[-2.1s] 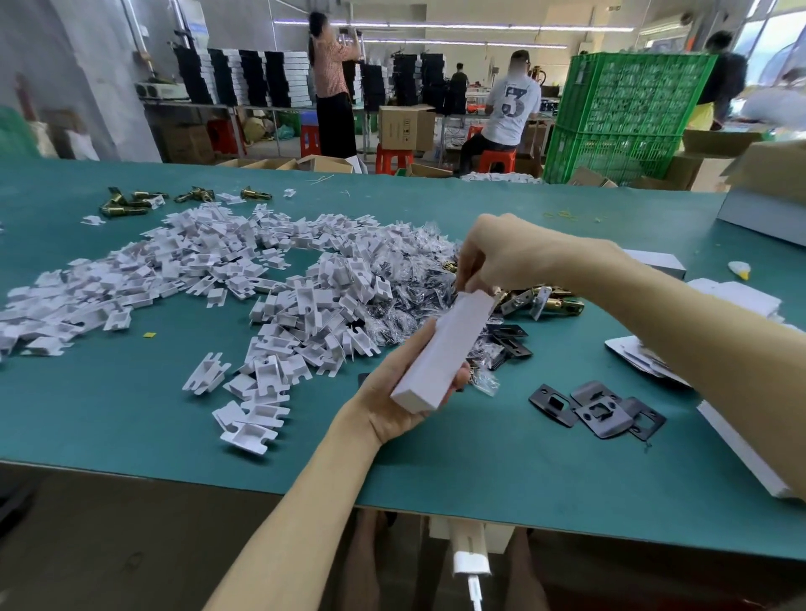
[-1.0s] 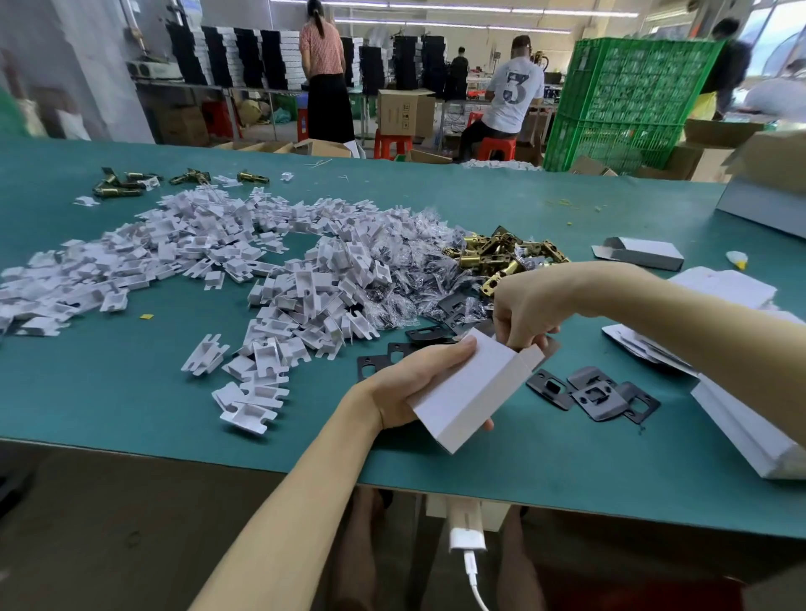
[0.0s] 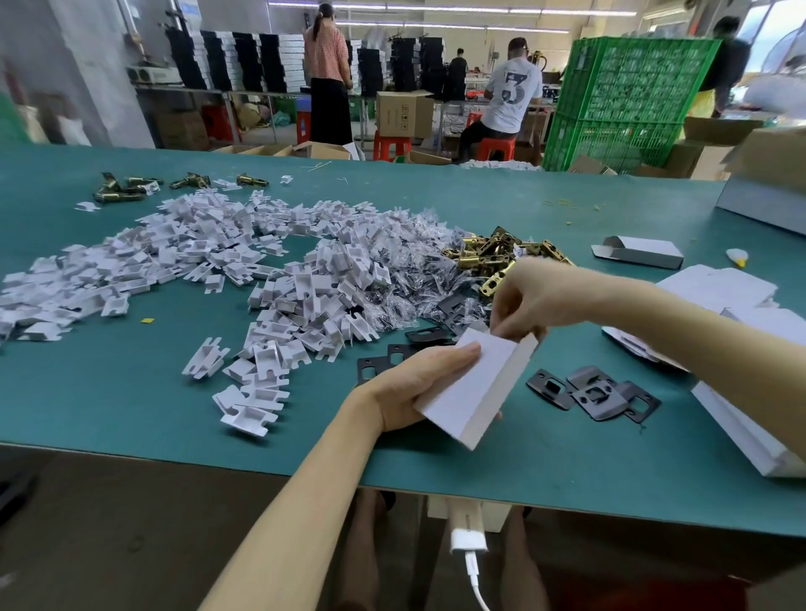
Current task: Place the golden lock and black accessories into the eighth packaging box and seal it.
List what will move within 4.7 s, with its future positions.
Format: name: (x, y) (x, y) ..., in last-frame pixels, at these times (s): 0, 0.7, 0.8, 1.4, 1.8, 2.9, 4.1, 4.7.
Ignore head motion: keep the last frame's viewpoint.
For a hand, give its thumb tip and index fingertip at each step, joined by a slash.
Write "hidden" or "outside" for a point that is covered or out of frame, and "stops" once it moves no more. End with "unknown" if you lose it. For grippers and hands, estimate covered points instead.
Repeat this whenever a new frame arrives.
white packaging box: (476, 387) (402, 317) (411, 313) (418, 317) (419, 317) (460, 343) (474, 366) (472, 372)
black metal plate: hidden hidden hidden hidden (474, 324) (519, 350) (483, 308) hidden
left hand: (483, 350)/(494, 369) (389, 295)/(415, 294) (400, 300)/(426, 296) (388, 293)/(422, 299) (395, 292)/(424, 297) (461, 338)/(465, 323) (475, 367)/(483, 341) (476, 369)/(484, 343)
right hand: (500, 331)/(500, 336) (445, 354)/(453, 329) (436, 360)/(445, 332) (440, 346)/(453, 340) (472, 315)/(489, 344) (508, 339)/(503, 330) (475, 292)/(468, 290) (449, 335)/(460, 319)

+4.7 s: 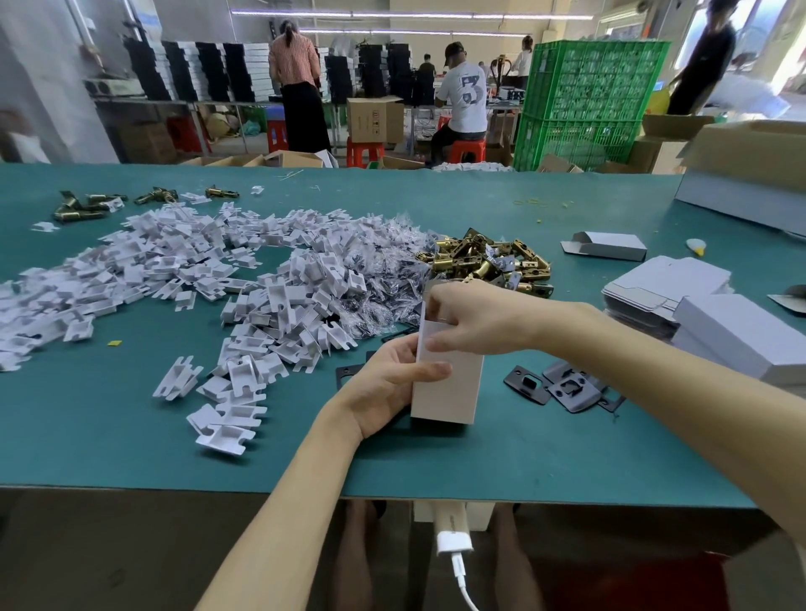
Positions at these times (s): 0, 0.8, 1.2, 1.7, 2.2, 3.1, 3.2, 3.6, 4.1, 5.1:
white packaging box: (448, 374) (448, 364) (459, 364) (457, 373) (468, 397) (444, 358) (457, 358) (477, 359) stops
left hand: (451, 371)/(459, 345) (452, 362)/(461, 338) (455, 348)/(434, 296) (440, 336)/(449, 320) (445, 341)/(464, 342) (405, 326)/(400, 309) (404, 321)/(415, 317) (430, 336)/(438, 332) (427, 338)/(442, 336) (427, 338)/(437, 321)
right hand: (423, 340)/(433, 324) (454, 351)/(468, 301) (472, 351)/(493, 311) (471, 356)/(478, 322) (475, 359)/(475, 340) (457, 370)/(463, 340) (475, 360)/(479, 341) (501, 346)/(490, 348) (501, 343)/(487, 342) (506, 339)/(486, 344)

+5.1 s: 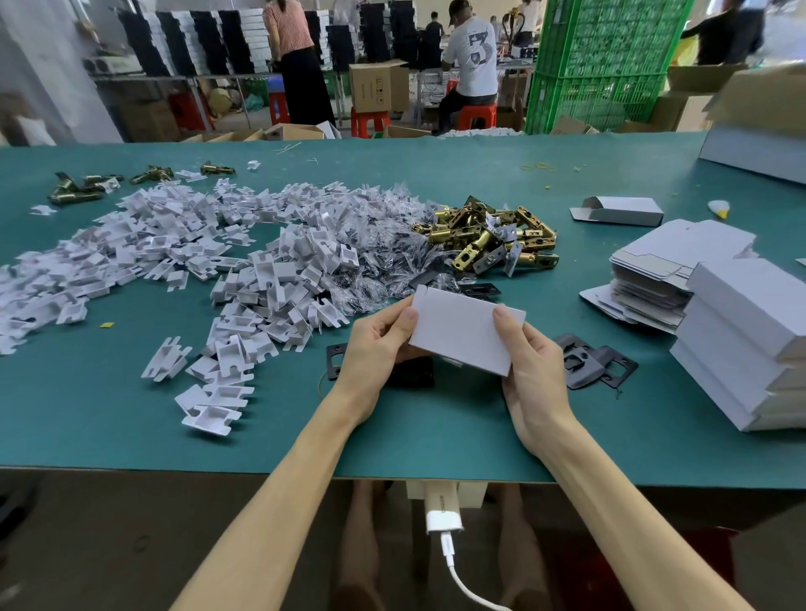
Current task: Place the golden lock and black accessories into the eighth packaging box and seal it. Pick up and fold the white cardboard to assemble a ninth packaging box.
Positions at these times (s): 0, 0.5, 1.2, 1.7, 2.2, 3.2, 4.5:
white packaging box: (465, 331) (450, 344) (462, 334) (470, 326) (461, 319) (744, 242) (789, 276)
left hand: (415, 311)/(426, 293) (402, 299)/(406, 318) (410, 309)/(423, 296) (426, 314)/(431, 286) (421, 309)/(429, 282) (428, 314)/(451, 328) (426, 315)/(450, 326)
right hand: (496, 310)/(476, 316) (481, 315)/(462, 328) (496, 304)/(473, 335) (503, 308)/(478, 315) (447, 326)/(474, 315) (694, 260)/(738, 224) (618, 293)/(632, 258)

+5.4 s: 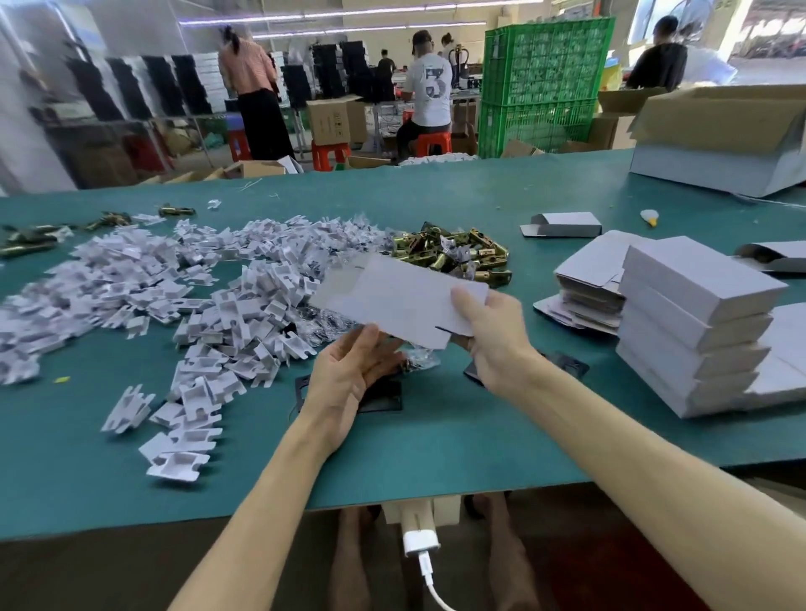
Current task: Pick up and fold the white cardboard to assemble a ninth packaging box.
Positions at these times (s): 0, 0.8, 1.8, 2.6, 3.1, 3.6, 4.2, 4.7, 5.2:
white folding cardboard box: (401, 300) (344, 335) (369, 345) (362, 338) (361, 355) (357, 355) (358, 365) (353, 369) (345, 375)
left hand: (381, 325)/(389, 325) (310, 315)/(354, 326) (368, 343)/(389, 328) (362, 337)/(380, 321) (350, 354)/(378, 324) (345, 333)/(369, 317) (305, 317)/(365, 328) (317, 319)/(381, 341) (296, 322)/(379, 350)
right hand: (455, 294)/(446, 292) (388, 363)/(384, 343) (408, 361)/(396, 351) (409, 350)/(392, 353) (389, 375)/(378, 358) (383, 376)/(381, 354) (378, 400)/(366, 378) (380, 363)/(372, 331) (343, 403)/(351, 337)

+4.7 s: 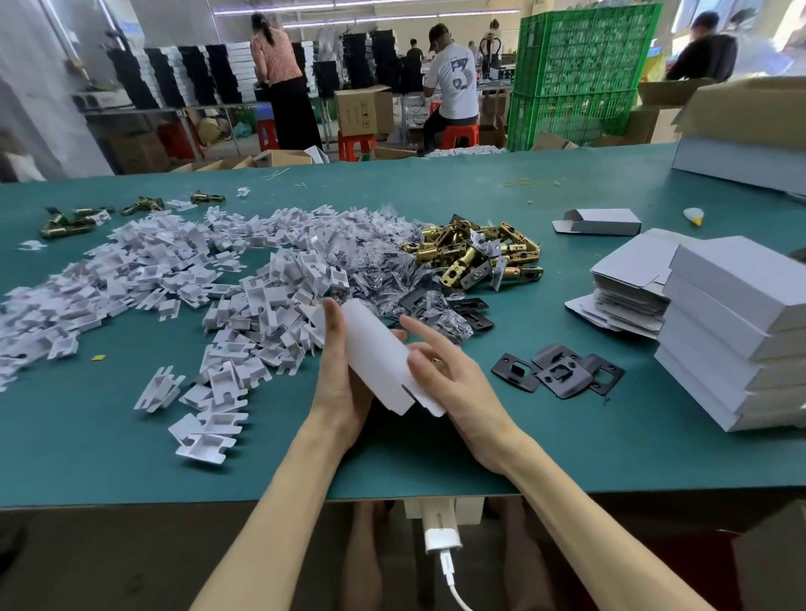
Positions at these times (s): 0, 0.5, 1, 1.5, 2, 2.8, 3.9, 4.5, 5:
white folding cardboard box: (378, 357) (370, 362) (403, 342) (401, 350) (411, 352) (416, 360) (420, 362) (422, 377) (429, 388)
left hand: (343, 305)/(405, 331) (323, 307)/(403, 340) (368, 309)/(416, 322) (403, 321)/(400, 328) (384, 332)/(395, 335) (389, 332)/(401, 341) (402, 325)/(411, 313) (406, 340)/(413, 327) (405, 336)/(420, 338)
right hand: (406, 352)/(398, 319) (366, 390)/(376, 325) (423, 348)/(415, 322) (409, 349)/(392, 379) (432, 346)/(413, 355) (443, 345)/(426, 361) (443, 331)/(441, 310) (437, 344)/(440, 322) (448, 337)/(441, 345)

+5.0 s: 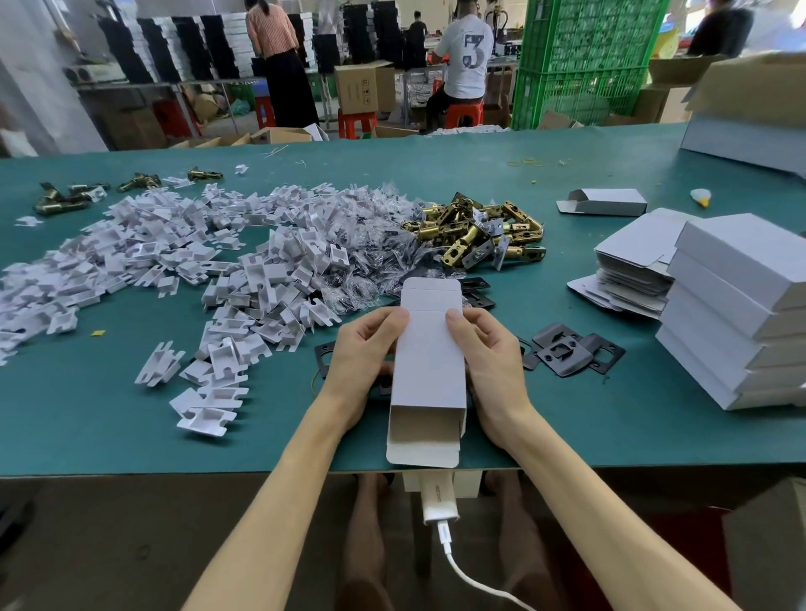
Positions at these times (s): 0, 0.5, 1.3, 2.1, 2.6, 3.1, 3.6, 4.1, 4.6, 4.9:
white folding cardboard box: (429, 364) (361, 296) (398, 298) (429, 302) (428, 306) (435, 311) (431, 314) (434, 314) (431, 299) (433, 296)
left hand: (405, 313)/(421, 315) (319, 293)/(331, 297) (386, 324)/(411, 288) (395, 311)/(409, 295) (395, 310)/(403, 294) (405, 319)/(409, 309) (409, 309)/(423, 300) (433, 342)/(424, 297) (416, 316)/(404, 318) (417, 317)/(408, 305)
right hand: (450, 314)/(442, 322) (468, 298)/(431, 307) (496, 287)/(444, 291) (440, 317)/(436, 302) (423, 335)/(436, 310) (429, 333)/(442, 311) (442, 324)/(453, 309) (446, 321)/(455, 308) (447, 314)/(443, 319) (436, 320)/(448, 280)

